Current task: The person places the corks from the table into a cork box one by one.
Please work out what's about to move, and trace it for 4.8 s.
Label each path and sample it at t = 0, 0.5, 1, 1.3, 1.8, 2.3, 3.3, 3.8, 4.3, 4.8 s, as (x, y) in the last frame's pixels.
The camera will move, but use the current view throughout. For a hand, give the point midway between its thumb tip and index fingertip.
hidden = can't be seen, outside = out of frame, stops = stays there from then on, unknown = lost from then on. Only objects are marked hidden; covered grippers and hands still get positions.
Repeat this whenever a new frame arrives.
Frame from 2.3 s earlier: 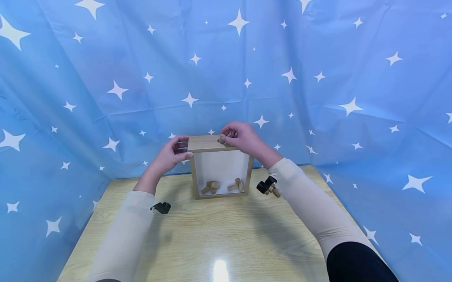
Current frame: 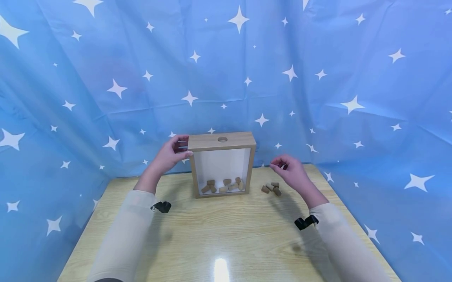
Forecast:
tan cork: (277, 191) (277, 191) (277, 191) (277, 191) (276, 190) (277, 189) (273, 167) (270, 156) (267, 145) (256, 140)
right hand: (277, 166) (279, 177) (280, 187) (280, 189) (280, 190) (281, 188) (275, 166) (274, 156) (272, 147) (262, 140)

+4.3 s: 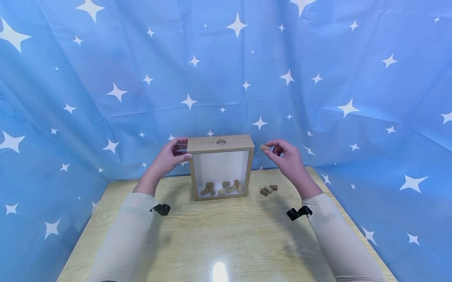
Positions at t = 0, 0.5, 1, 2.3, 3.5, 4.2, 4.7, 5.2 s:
tan cork: (265, 147) (254, 142) (246, 139) (221, 141) (215, 187) stops
right hand: (270, 149) (260, 142) (253, 140) (231, 139) (251, 140) (270, 161) (268, 178) (266, 192)

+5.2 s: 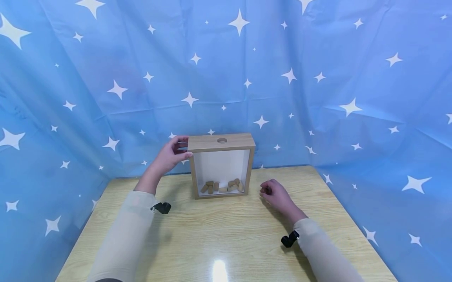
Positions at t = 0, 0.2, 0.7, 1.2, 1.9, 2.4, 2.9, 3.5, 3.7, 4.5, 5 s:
brown cork: (264, 190) (264, 190) (263, 191) (263, 189) (261, 179) (261, 171) (266, 160) (264, 145) (258, 142) (230, 137) (222, 139)
right hand: (266, 191) (266, 191) (266, 194) (266, 190) (266, 180) (268, 171) (272, 158) (270, 143) (265, 138) (235, 133) (227, 134)

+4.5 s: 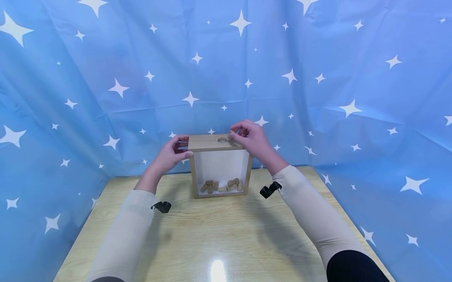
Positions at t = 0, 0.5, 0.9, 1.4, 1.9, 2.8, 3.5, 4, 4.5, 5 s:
brown cork: (231, 136) (223, 138) (223, 152) (222, 182) stops
right hand: (235, 133) (227, 134) (226, 135) (230, 135) (245, 140) (271, 165) (272, 184) (273, 189) (272, 191) (271, 193)

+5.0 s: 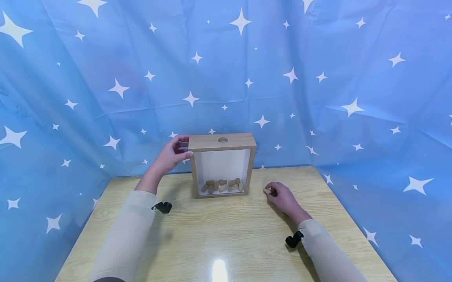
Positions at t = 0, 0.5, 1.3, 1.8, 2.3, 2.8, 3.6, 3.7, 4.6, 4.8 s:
pale beige cork: (267, 191) (263, 187) (263, 169) (266, 154) (255, 141) (239, 134) (224, 136) (224, 136) (223, 163) (203, 182)
right hand: (272, 193) (271, 188) (271, 171) (274, 155) (265, 141) (249, 135) (232, 133) stops

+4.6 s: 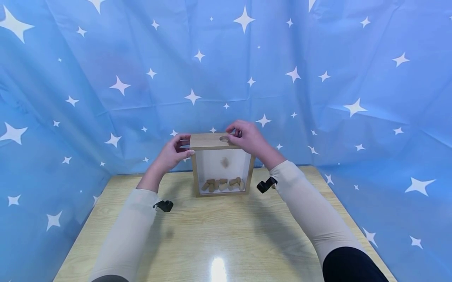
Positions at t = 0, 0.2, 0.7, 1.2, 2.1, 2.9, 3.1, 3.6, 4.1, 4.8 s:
pale beige cork: (225, 162) (205, 181) stops
dark brown cork: (276, 186) (276, 186) (276, 186) (276, 186) (276, 186) (276, 186) (276, 185) (276, 185) (279, 183) (273, 171)
right hand: (232, 135) (232, 135) (242, 137) (263, 141) (281, 173) (282, 184) (281, 185) (281, 185) (284, 184) (277, 171)

